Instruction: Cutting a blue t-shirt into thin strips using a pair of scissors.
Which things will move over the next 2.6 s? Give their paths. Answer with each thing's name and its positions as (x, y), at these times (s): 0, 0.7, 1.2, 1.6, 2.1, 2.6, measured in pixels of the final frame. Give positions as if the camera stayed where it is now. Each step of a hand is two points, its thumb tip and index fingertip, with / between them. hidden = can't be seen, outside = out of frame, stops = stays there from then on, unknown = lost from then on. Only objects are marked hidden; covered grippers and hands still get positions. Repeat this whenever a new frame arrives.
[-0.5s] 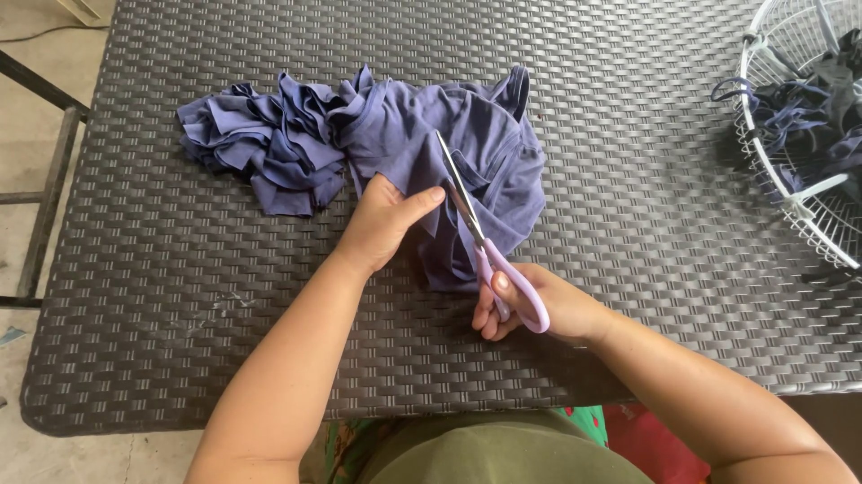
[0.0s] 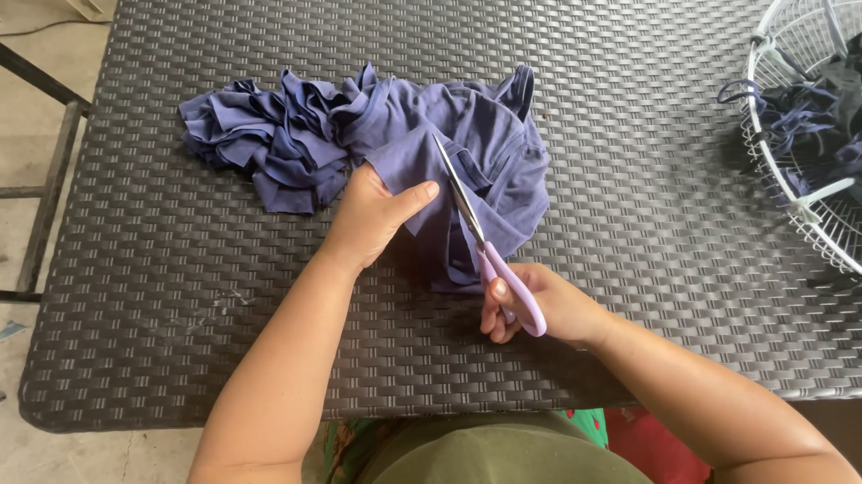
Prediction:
left hand: (433, 187)/(439, 144) (436, 183)/(432, 124) (450, 212)/(450, 149) (385, 149)/(398, 188) (395, 148)/(416, 149) (443, 183)/(443, 136)

